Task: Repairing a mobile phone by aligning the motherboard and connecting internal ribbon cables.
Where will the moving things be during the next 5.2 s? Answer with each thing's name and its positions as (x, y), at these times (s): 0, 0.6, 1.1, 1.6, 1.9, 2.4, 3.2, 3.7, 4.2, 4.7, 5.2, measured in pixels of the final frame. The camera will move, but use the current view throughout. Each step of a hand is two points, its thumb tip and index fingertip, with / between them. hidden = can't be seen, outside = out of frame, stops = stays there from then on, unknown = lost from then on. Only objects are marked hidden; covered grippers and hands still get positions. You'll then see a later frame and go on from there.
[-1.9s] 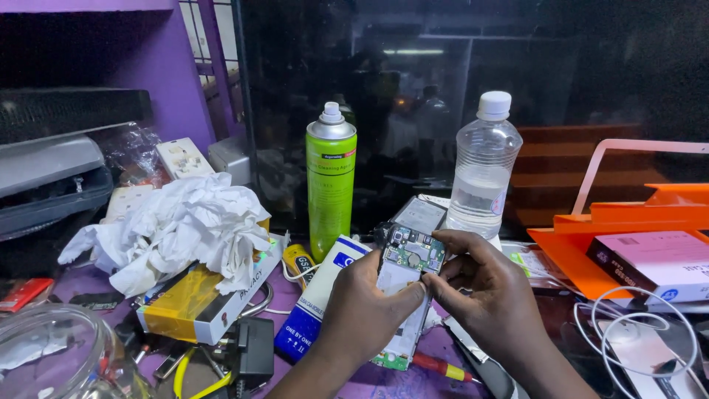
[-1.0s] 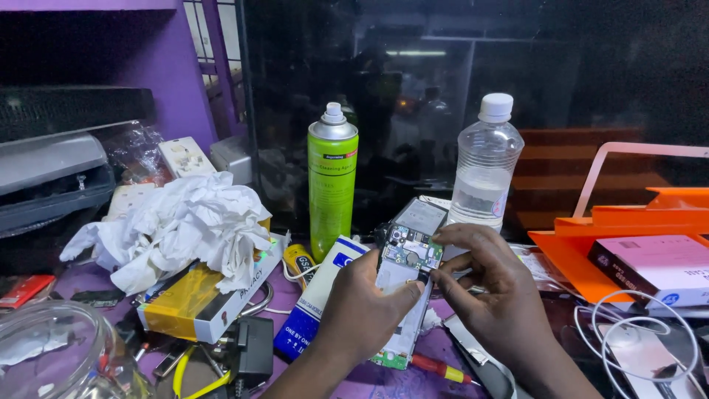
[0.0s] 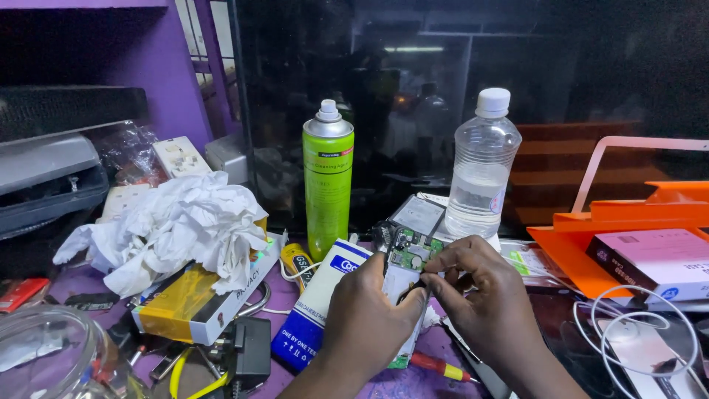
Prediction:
opened smartphone: (404, 288) (405, 290) (408, 280) (405, 278) (405, 275) (415, 279) (407, 277) (418, 284) (419, 287) (420, 289) (392, 278)
blue and white packet: (319, 301) (319, 301) (321, 297) (312, 325) (304, 320) stops
left hand: (425, 289)/(408, 281) (421, 292)/(416, 279) (412, 310)/(414, 256) (398, 297)/(407, 244) (400, 298)/(408, 243) (408, 304)/(420, 244) (402, 295)/(408, 243) (413, 304)/(420, 254) (424, 314)/(425, 251) (435, 310)/(410, 242) (410, 254)/(387, 228)
right hand: (424, 280)/(426, 274) (435, 275)/(432, 272) (424, 288)/(422, 267) (426, 283)/(427, 284) (429, 288)/(427, 281) (431, 294)/(422, 285) (429, 286)/(422, 268) (430, 286)/(424, 272) (430, 285)/(422, 277) (428, 285)/(425, 279) (421, 282)/(408, 257)

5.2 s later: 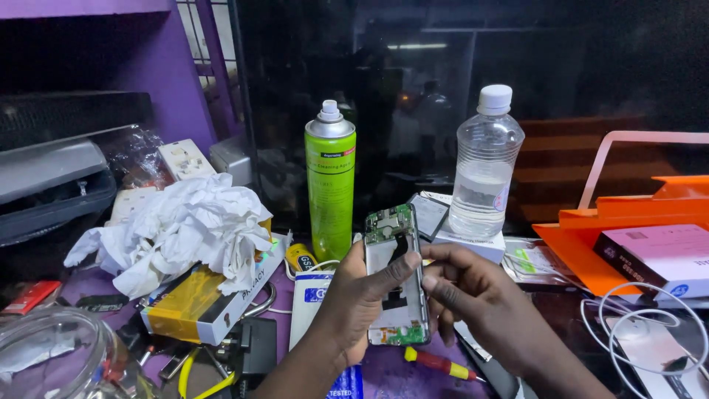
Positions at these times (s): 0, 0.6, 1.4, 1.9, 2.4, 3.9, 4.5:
opened smartphone: (395, 277) (373, 275) (381, 275) (384, 286) (404, 293) (404, 308) (366, 274)
left hand: (413, 253)/(390, 228) (378, 257)/(400, 226) (361, 264)/(422, 238) (365, 262)/(431, 237) (375, 288)/(418, 282) (408, 257)/(449, 243) (330, 226)/(391, 226)
right hand: (425, 281)/(411, 256) (379, 338)/(378, 262) (399, 308)/(385, 267) (404, 306)/(387, 275) (438, 273)/(432, 250) (390, 374)/(416, 224) (433, 268)/(433, 313)

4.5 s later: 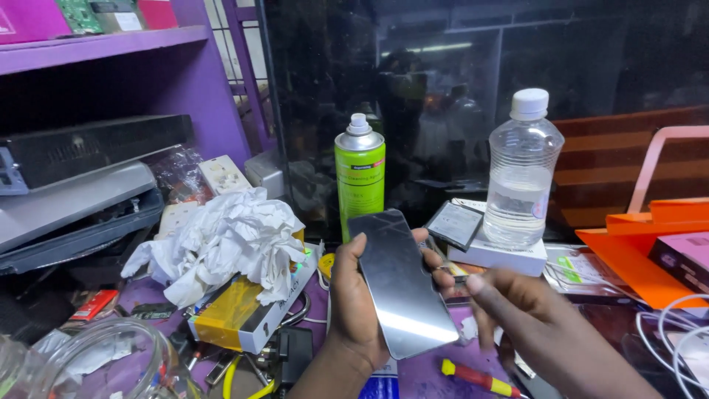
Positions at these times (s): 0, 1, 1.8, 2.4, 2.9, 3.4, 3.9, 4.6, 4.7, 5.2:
opened smartphone: (401, 283) (439, 232) (437, 229) (442, 231) (439, 241) (438, 238) (475, 262) (456, 281) (455, 281) (436, 254)
left hand: (363, 236)/(424, 234) (451, 292)/(455, 280) (447, 295)/(450, 285) (444, 272)/(467, 287) (452, 274)/(466, 293) (451, 286)/(454, 298) (460, 308)/(443, 321) (428, 248)/(425, 230) (426, 245)/(423, 230) (374, 218)/(373, 207)
right hand: (469, 277)/(470, 322) (489, 260)/(495, 296) (487, 272)/(493, 302) (496, 269)/(507, 289) (495, 271)/(500, 290) (488, 274)/(491, 292) (495, 261)/(496, 270) (476, 287)/(479, 296) (474, 287)/(480, 296) (482, 288)/(469, 284)

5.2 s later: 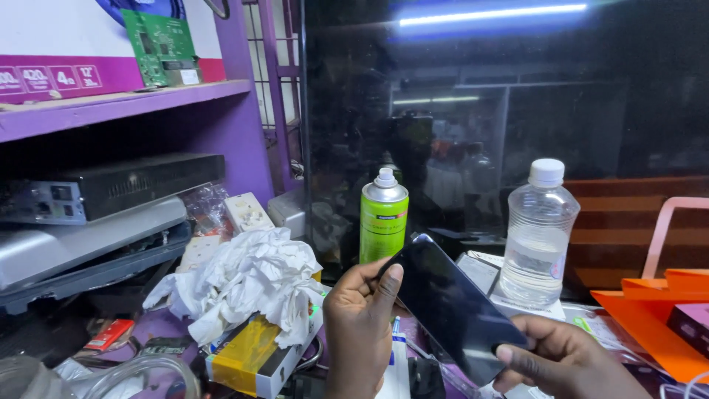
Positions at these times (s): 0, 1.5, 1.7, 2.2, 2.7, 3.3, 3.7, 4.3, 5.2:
opened smartphone: (455, 309) (442, 310) (443, 311) (447, 316) (454, 321) (479, 346) (489, 372) (491, 376) (502, 350)
left hand: (397, 270)/(395, 258) (384, 267)/(381, 260) (384, 268)/(381, 260) (402, 276)/(387, 275) (406, 278)/(391, 287) (445, 314)/(436, 295) (482, 343)/(474, 326) (484, 346)/(478, 326) (424, 285)/(424, 275)
right hand: (501, 348)/(486, 342) (513, 346)/(503, 329) (507, 345)/(507, 335) (511, 339)/(516, 339) (516, 326)/(520, 331) (508, 335)/(499, 333) (499, 339)/(482, 326) (497, 334)/(492, 342) (504, 344)/(475, 326)

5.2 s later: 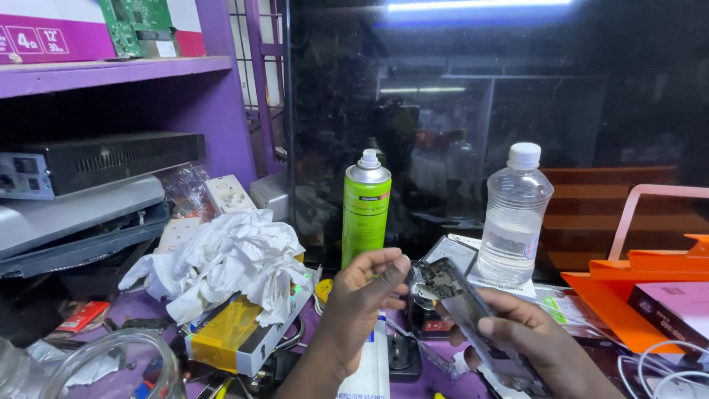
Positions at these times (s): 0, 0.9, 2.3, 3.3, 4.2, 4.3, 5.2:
opened smartphone: (476, 324) (458, 327) (451, 339) stops
left hand: (403, 261)/(404, 254) (445, 294)/(448, 294) (445, 302)/(447, 297) stops
right hand: (478, 318)/(451, 303) (478, 300)/(443, 297) (469, 319)/(458, 309) (463, 319)/(458, 315) stops

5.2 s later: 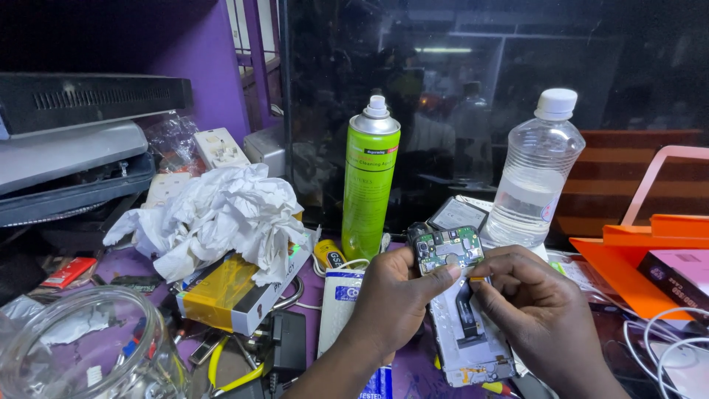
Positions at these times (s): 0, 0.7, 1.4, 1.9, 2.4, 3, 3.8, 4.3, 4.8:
left hand: (458, 266)/(461, 261) (459, 267)/(460, 260) (459, 267)/(462, 260) (459, 270)/(461, 261) (465, 290)/(459, 264) (465, 293)/(467, 268) (467, 294)/(466, 269) (466, 292)/(462, 279) (467, 287)/(465, 273)
right hand: (476, 283)/(472, 281) (479, 284)/(473, 280) (478, 285)/(471, 280) (475, 285)/(470, 280) (473, 289)/(477, 267) (480, 280)/(483, 267) (487, 281)/(476, 269) (487, 281)/(488, 265) (490, 285)/(500, 256)

